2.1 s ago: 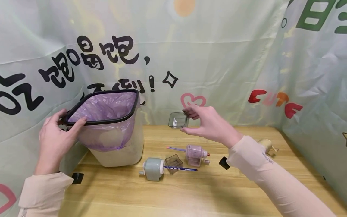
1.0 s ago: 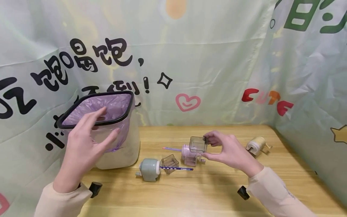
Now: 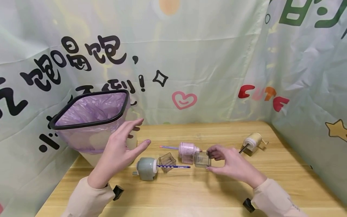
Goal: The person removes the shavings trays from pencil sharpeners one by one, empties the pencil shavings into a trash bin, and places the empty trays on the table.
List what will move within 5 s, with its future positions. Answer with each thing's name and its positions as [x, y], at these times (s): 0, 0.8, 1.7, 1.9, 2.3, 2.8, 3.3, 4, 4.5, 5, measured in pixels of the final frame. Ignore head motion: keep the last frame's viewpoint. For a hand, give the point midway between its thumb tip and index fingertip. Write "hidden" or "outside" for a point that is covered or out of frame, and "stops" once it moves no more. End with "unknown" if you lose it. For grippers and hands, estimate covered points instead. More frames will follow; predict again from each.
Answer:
smoky gray-green transparent shavings tray: [202, 159] [200, 174] stops
yellow crank sharpener with black pencil: [253, 142] [253, 142] [253, 142] [253, 142] [253, 142] [253, 142] [252, 142] [251, 142] [249, 143] [243, 138]
amber transparent shavings tray: [248, 150] [248, 150] [248, 150] [248, 150] [248, 150] [248, 150] [249, 151] [245, 149] [244, 150] [237, 146]
left hand: [149, 131] [156, 132] [164, 132] [167, 133] [175, 134] [184, 138] [191, 143] [192, 143] stops
right hand: [210, 162] [206, 177] [205, 176] [210, 171] [224, 158] [256, 139] [255, 142] [255, 144] [251, 145] [244, 142]

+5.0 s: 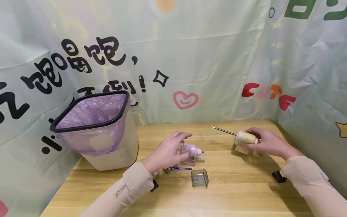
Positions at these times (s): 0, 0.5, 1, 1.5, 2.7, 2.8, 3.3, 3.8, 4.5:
yellow crank sharpener with black pencil: [246, 140] [239, 136] [228, 134] [217, 136] [203, 143] stops
amber transparent shavings tray: [240, 148] [231, 143] [218, 140] [206, 144] [195, 153] stops
left hand: [195, 144] [195, 144] [198, 143] [200, 142] [195, 150] stops
right hand: [248, 142] [241, 137] [230, 135] [218, 138] [204, 144] stops

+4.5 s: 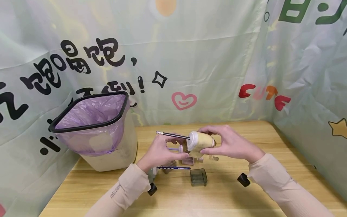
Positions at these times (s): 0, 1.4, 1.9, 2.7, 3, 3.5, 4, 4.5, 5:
yellow crank sharpener with black pencil: [201, 142] [201, 143] [201, 144] [202, 146] [202, 146] [208, 145] [219, 143] [226, 143] [233, 145]
amber transparent shavings tray: [192, 152] [194, 154] [194, 156] [195, 156] [194, 156] [190, 153] [183, 150] [178, 148] [174, 146]
left hand: [193, 150] [194, 153] [194, 156] [195, 157] [194, 157] [188, 154] [179, 151] [175, 150] [170, 149]
right hand: [202, 145] [202, 146] [202, 148] [202, 148] [203, 149] [208, 146] [219, 145] [227, 144] [235, 146]

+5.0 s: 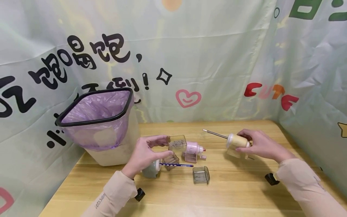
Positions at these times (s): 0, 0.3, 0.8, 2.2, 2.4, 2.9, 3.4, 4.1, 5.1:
yellow crank sharpener with black pencil: [237, 145] [241, 147] [245, 147] stops
amber transparent shavings tray: [177, 143] [175, 143] [170, 142] [157, 130] [153, 127] [141, 120] [119, 111] [92, 102] [84, 102]
left hand: [174, 146] [171, 145] [166, 145] [152, 133] [148, 131] [135, 124] [112, 114] [87, 106] [78, 103]
right hand: [239, 146] [243, 147] [246, 148] [247, 145] [245, 142] [232, 133] [205, 124] [158, 111] [121, 102]

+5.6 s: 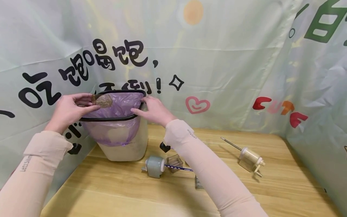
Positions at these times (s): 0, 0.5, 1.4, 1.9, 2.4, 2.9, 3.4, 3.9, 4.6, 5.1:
amber transparent shavings tray: [103, 101] [106, 101] [107, 102] [108, 102] stops
left hand: [99, 102] [103, 101] [106, 102] [106, 101] [107, 101] [108, 101] [108, 101] [108, 101] [112, 101] [114, 102]

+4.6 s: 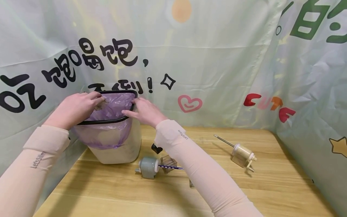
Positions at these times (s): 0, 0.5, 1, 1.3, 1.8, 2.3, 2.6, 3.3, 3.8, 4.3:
amber transparent shavings tray: [100, 105] [99, 105] [99, 103] [100, 102] [98, 107] [101, 105] [105, 103] [120, 98] [136, 97] [159, 103]
left hand: [101, 103] [103, 103] [101, 103] [102, 104] [100, 104] [100, 105] [105, 106] [117, 100] [137, 96] [159, 104]
right hand: [130, 106] [130, 106] [130, 106] [130, 106] [130, 106] [135, 106] [143, 108] [167, 110] [185, 112] [202, 117]

